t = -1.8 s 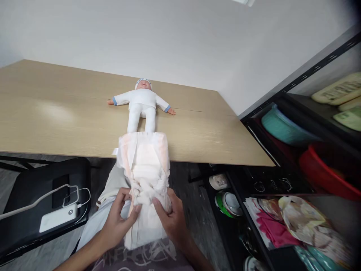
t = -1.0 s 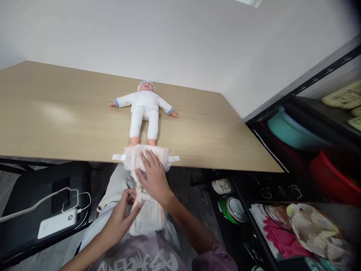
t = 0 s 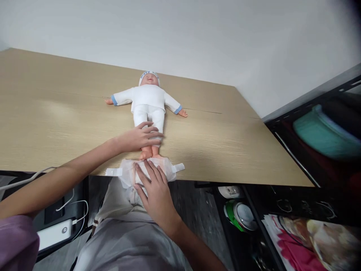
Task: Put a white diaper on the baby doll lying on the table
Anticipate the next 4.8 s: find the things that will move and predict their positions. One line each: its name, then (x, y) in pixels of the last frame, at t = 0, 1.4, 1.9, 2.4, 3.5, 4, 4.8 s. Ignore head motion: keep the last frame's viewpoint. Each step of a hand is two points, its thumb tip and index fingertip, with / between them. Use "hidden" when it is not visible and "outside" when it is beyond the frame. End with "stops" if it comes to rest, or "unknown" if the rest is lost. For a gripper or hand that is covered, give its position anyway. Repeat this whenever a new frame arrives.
baby doll in white outfit: (149, 107) (163, 93) (145, 99) (146, 104) stops
white diaper: (145, 177) hidden (142, 131) (142, 131) (147, 133) (148, 108) (147, 110)
left hand: (149, 143)/(160, 148) (160, 100)/(168, 91) (153, 119)/(164, 114) (125, 137)/(135, 131) (134, 143)/(134, 138) (138, 93)/(134, 97) (140, 93)/(135, 99)

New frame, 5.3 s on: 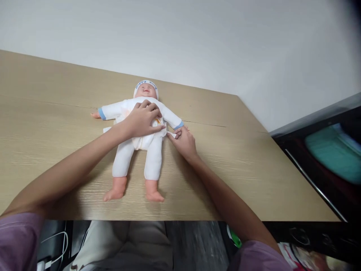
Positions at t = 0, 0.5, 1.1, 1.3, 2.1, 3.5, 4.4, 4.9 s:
white diaper: (145, 135) (143, 135) (141, 131) (140, 130) (136, 132) (139, 135) stops
left hand: (165, 127)/(162, 120) (162, 132)/(161, 115) (133, 118)/(133, 108) (126, 121)/(123, 118) (118, 129)/(118, 131) (132, 117)/(128, 115) (140, 150)/(127, 148) (137, 149)/(131, 148)
right hand: (167, 133)/(175, 134) (162, 116)/(167, 124) (156, 133)/(152, 117) (157, 132)/(152, 116) (156, 131)/(152, 117) (131, 115)/(124, 104) (146, 152)/(148, 149) (143, 152)/(144, 150)

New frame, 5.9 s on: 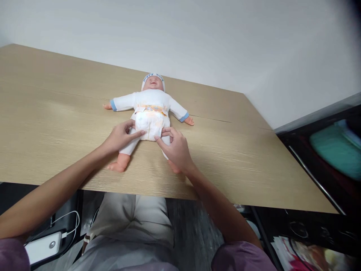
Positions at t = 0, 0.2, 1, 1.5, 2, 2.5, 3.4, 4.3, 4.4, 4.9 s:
baby doll in white outfit: (151, 112) (151, 112) (151, 112) (151, 112) (151, 112) (151, 112) (151, 114) (157, 269) (147, 270) (138, 253)
white diaper: (151, 123) (150, 123) (151, 123) (150, 123) (151, 123) (150, 123) (151, 125) outside outside (159, 260)
right hand: (156, 137)/(161, 134) (156, 136)/(160, 134) (156, 135)/(156, 136) (153, 138)/(155, 138) (157, 133)/(160, 137) (159, 132)/(162, 134) (173, 114)/(177, 108) (187, 228)/(173, 215) (172, 228)/(161, 215) (162, 226)/(159, 219)

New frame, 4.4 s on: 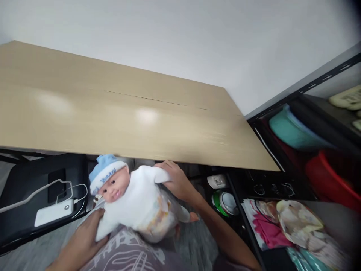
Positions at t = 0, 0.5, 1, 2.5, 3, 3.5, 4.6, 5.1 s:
baby doll in white outfit: (144, 205) (137, 201) (136, 198) (138, 199) (134, 200) (135, 204) (138, 218) (151, 166)
white diaper: (159, 218) (153, 205) (157, 205) (185, 238) (163, 204) (148, 181) stops
left hand: (106, 229)/(110, 211) (115, 221)/(112, 204) (153, 206)/(153, 203) (166, 202)/(170, 191) (162, 202)/(164, 188) (163, 223)/(168, 209) (102, 226)/(96, 203) (119, 152)/(115, 138)
right hand: (161, 177)/(153, 170) (155, 185)/(153, 182) (160, 177)/(159, 182) (168, 216)/(166, 214) unknown

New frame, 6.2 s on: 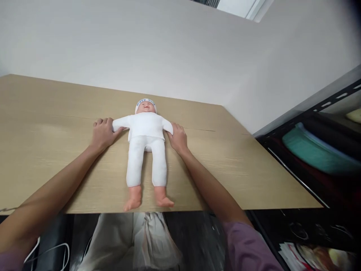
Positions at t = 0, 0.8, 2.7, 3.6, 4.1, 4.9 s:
baby doll in white outfit: (147, 135) (146, 121) stops
white diaper: (155, 241) (155, 241) outside (149, 251) (150, 239) (146, 204)
left hand: (124, 128)/(114, 125) (125, 116)/(118, 110) outside/(148, 250) (144, 256)/(135, 239) (133, 256)/(127, 243) (136, 160)/(162, 158)
right hand: (169, 129)/(169, 124) (166, 121)/(171, 113) outside (173, 249)/(176, 239) (131, 205)/(136, 178) (132, 206)/(136, 178)

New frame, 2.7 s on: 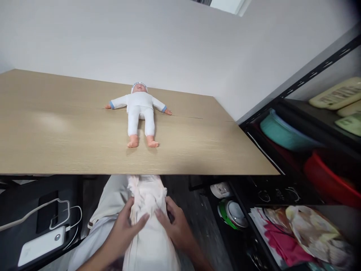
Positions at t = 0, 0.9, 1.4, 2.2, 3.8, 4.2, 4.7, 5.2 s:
baby doll in white outfit: (140, 107) (140, 107) (140, 107) (140, 107) (136, 97) (138, 107) stops
white diaper: (149, 218) (142, 197) (142, 191) (140, 170) hidden (137, 129) stops
left hand: (147, 213)/(142, 201) (138, 196)/(132, 192) (130, 199)/(126, 193) (132, 141)/(153, 138) (146, 112)/(151, 106) (144, 128)/(150, 121) (118, 136)/(131, 133) (120, 134)/(131, 135)
right hand: (155, 210)/(156, 209) (157, 193)/(160, 188) (129, 170)/(132, 152) (129, 171)/(132, 153) unknown

